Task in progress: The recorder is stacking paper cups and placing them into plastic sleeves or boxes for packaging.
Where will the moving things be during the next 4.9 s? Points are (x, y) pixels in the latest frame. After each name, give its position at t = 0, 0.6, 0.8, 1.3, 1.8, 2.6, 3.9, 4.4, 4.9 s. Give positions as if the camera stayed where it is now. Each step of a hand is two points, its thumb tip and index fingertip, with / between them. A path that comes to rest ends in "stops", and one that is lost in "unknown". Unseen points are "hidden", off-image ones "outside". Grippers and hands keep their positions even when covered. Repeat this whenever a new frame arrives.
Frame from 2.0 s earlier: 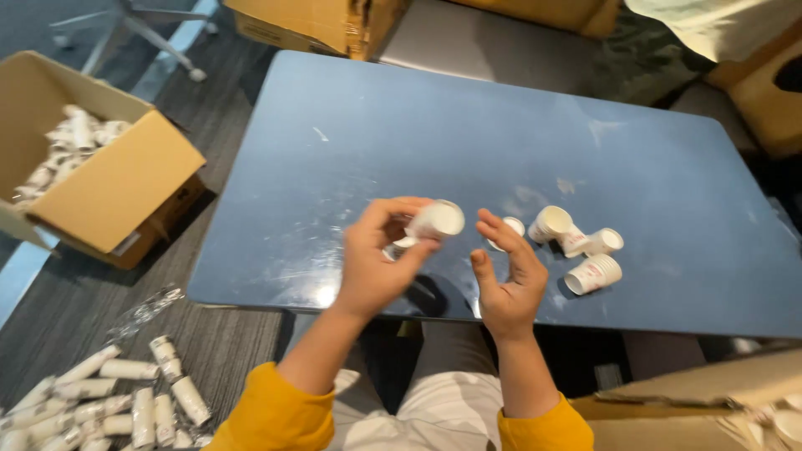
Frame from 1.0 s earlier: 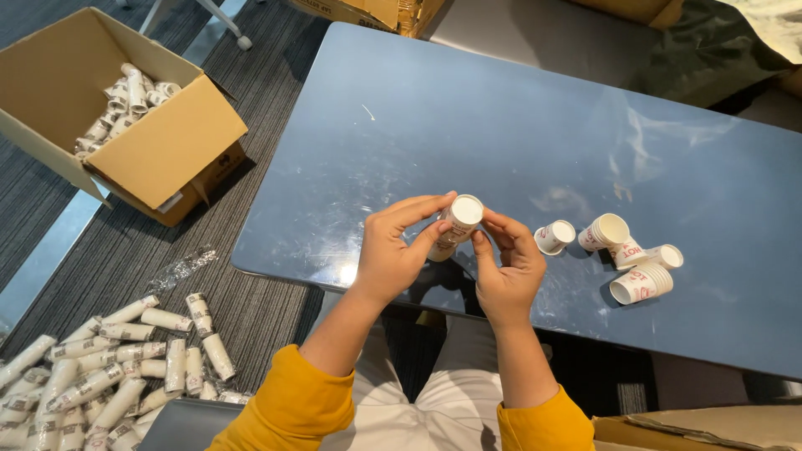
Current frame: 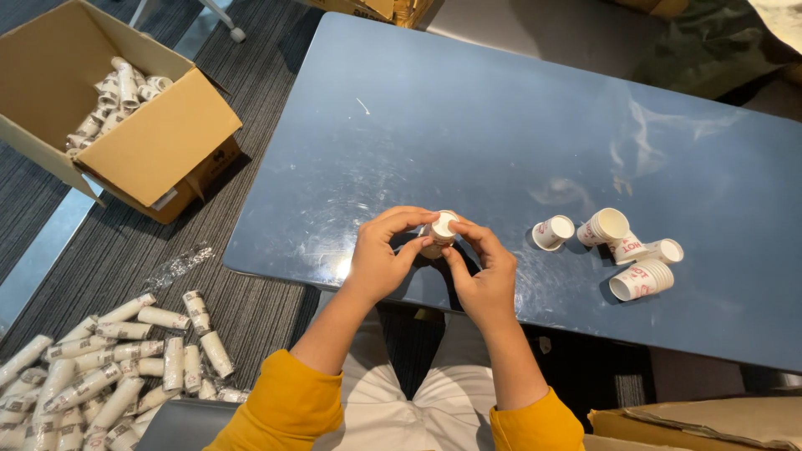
white paper cup with red print: (553, 233) (543, 226) (541, 232) (446, 210) (445, 219) (433, 221) (433, 221) (433, 221) hidden
white paper cup with red print: (608, 225) (608, 225) (608, 225) (608, 225) (608, 225) (608, 225) (652, 238) (499, 245) (445, 204)
left hand: (427, 238)/(433, 215) (522, 271)/(533, 221) (509, 249)/(534, 209) (420, 220)/(440, 193) (423, 227)/(439, 205) (430, 259)/(448, 249) (576, 264)/(575, 201) (487, 248)/(497, 198) (431, 209)/(448, 190)
right hand: (443, 248)/(452, 224) (528, 236)/(551, 206) (524, 246)/(549, 218) (456, 226)/(465, 195) (456, 231)/(460, 209) (548, 229)/(573, 204) (657, 258)/(655, 249) (525, 259)/(524, 236) (457, 222)/(470, 193)

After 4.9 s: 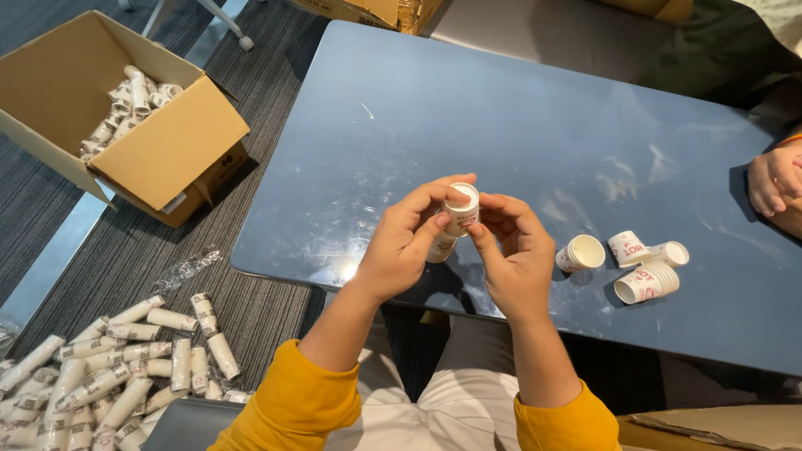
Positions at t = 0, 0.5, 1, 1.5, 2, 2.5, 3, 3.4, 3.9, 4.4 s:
white paper cup with red print: (460, 208) (455, 216) (443, 232) (447, 223) (447, 223) (447, 223) hidden hidden hidden hidden
white paper cup with red print: (583, 253) (583, 253) (583, 253) (585, 241) (578, 252) (607, 260) (492, 240) (446, 207) (443, 223) (437, 221)
left hand: (445, 213)/(463, 194) (436, 220)/(464, 203) (422, 238)/(450, 225) (514, 274)/(529, 238) (568, 267)/(578, 229) (578, 284)/(587, 228) (477, 259)/(514, 208) (431, 217)/(430, 193) (428, 233)/(433, 207) (417, 254)/(419, 228)
right hand: (470, 226)/(484, 197) (462, 233)/(472, 210) (453, 249)/(457, 225) (574, 250)/(586, 235) (584, 264)/(586, 252) (631, 272)/(628, 261) (513, 249)/(517, 215) (455, 228)/(468, 191) (452, 243)/(463, 209) (480, 248)/(490, 214)

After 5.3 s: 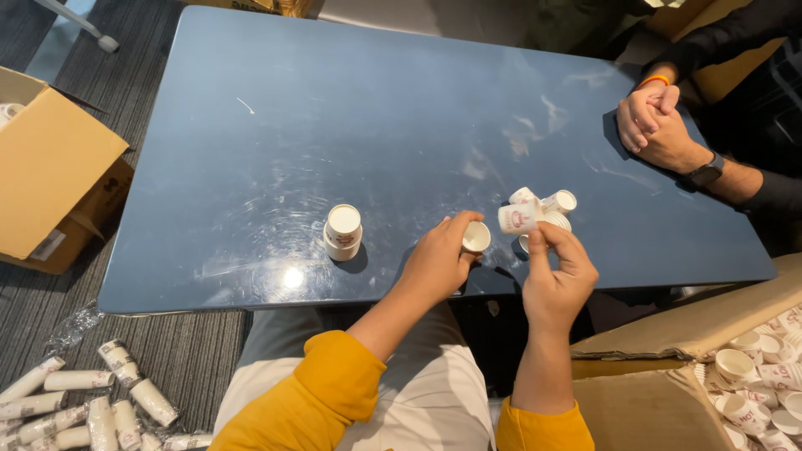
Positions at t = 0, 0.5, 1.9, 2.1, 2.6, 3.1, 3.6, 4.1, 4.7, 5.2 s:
white paper cup with red print: (520, 218) (449, 244) (334, 234) (338, 224) (338, 224) hidden hidden hidden hidden hidden
white paper cup with red print: (474, 238) (451, 229) (451, 229) (455, 229) (431, 259) (326, 205) (336, 215) (335, 234) (336, 220) (336, 220)
short stack of white paper cups: (553, 227) (553, 227) (553, 227) (553, 227) (553, 227) (553, 227) (553, 227) (553, 227) (553, 227) (489, 241)
left hand: (479, 253)/(478, 217) (446, 264)/(437, 212) (320, 248)/(318, 225) (359, 278)/(360, 264) (427, 267)/(422, 241) (336, 217)/(324, 181) (330, 225)/(325, 195) (321, 248)/(322, 217) (412, 280)/(427, 246) (482, 260)/(484, 212)
right hand: (525, 233)/(528, 226) (467, 270)/(466, 256) (360, 252)/(360, 211) (438, 236)/(449, 208) (434, 271)/(430, 253) (361, 224)/(362, 187) (358, 229)/(359, 196) (349, 250)/(348, 217) (543, 228)/(586, 203) (507, 254)/(514, 235)

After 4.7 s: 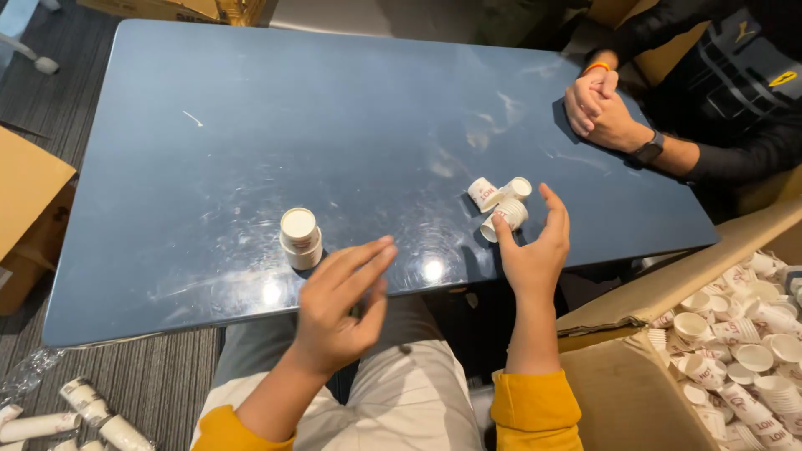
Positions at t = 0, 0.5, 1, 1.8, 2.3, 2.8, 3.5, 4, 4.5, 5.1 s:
short stack of white paper cups: (504, 220) (452, 234) (439, 234) (437, 226) (422, 243) (422, 243) (422, 243) (438, 226) stops
white paper cup with red print: hidden (443, 231) (443, 228) (469, 224) (355, 217) (302, 222) (303, 240) (296, 229) stops
white paper cup with red print: hidden hidden hidden (442, 220) (438, 228) (433, 236) (433, 236) (443, 218) (458, 210) (416, 232)
left hand: (378, 281)/(387, 246) (448, 253)/(444, 206) (440, 256)/(429, 209) (444, 250)/(424, 196) (321, 246)/(325, 202) (262, 247)/(264, 208) (270, 265)/(272, 228) (435, 249)/(423, 202) (443, 246)/(433, 213) (399, 256)/(397, 220)
right hand: (500, 215)/(536, 188) (471, 244)/(476, 225) (452, 238)/(451, 215) (479, 229)/(485, 203) (363, 229)/(364, 190) (310, 241)/(305, 214) (319, 261)/(312, 228) (440, 227)/(453, 201) (464, 217)/(471, 188) (429, 242)/(432, 206)

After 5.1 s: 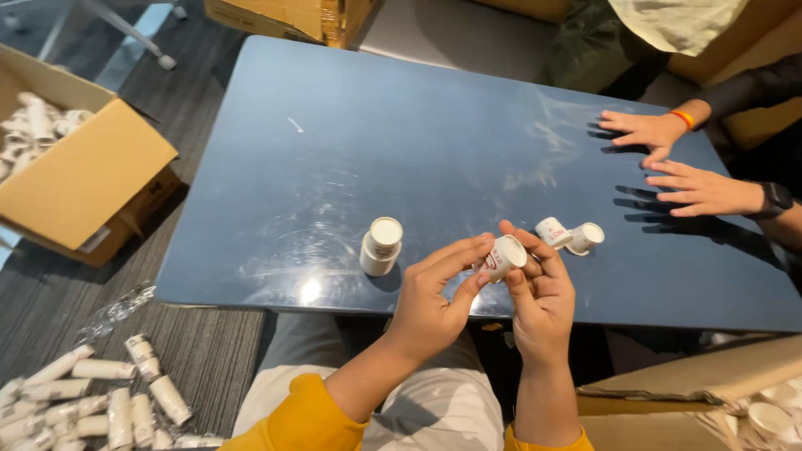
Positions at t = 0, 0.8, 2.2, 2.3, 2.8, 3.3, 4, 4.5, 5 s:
white paper cup with red print: (504, 257) (392, 226) (387, 235) (387, 235) (387, 235) (387, 235) (387, 235) hidden hidden
white paper cup with red print: hidden (520, 257) (520, 257) (522, 255) (518, 255) (569, 256) (523, 271) (411, 222) (399, 225)
left hand: (486, 275)/(491, 241) (364, 241)/(379, 205) (394, 275)/(406, 263) (448, 298)/(459, 276) (509, 272)/(511, 234) (515, 275)/(512, 224) (501, 284)/(512, 258) (381, 239)/(396, 203) (369, 238)/(380, 209)
right hand: (513, 269)/(519, 235) (407, 232)/(406, 206) (513, 251)/(533, 230) (529, 251)/(552, 231) (507, 265)/(524, 235) (565, 261)/(585, 240) (542, 284)/(539, 248) (422, 235)/(429, 199) (410, 238)/(411, 205)

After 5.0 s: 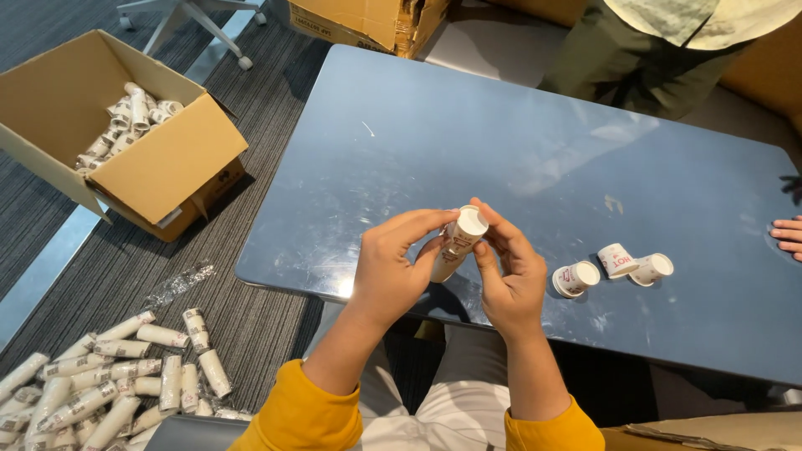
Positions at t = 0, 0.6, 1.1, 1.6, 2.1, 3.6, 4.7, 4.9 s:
short stack of white paper cups: (575, 279) (575, 279) (579, 270) (567, 274) hidden (574, 272) (564, 273) (575, 263)
white paper cup with red print: (467, 228) (456, 244) (454, 232) (454, 232) (454, 232) hidden hidden hidden
white paper cup with red print: (581, 276) (581, 276) (585, 267) (594, 265) (593, 276) (448, 227) stops
white paper cup with red print: hidden hidden hidden hidden hidden (580, 269) (627, 273) (614, 274)
left hand: (439, 237)/(455, 210) (431, 256)/(454, 228) (550, 303)/(554, 247) (569, 294)/(568, 245) (571, 291)/(578, 261) (446, 270)/(452, 259) (559, 287)/(565, 245) (555, 275)/(582, 255)
right hand: (475, 242)/(481, 209) (462, 263)/(471, 230) (576, 272)/(604, 253) (593, 274)/(607, 258) (610, 287)/(607, 258) (516, 265)/(538, 238) (620, 284)/(641, 258) (611, 288)/(633, 267)

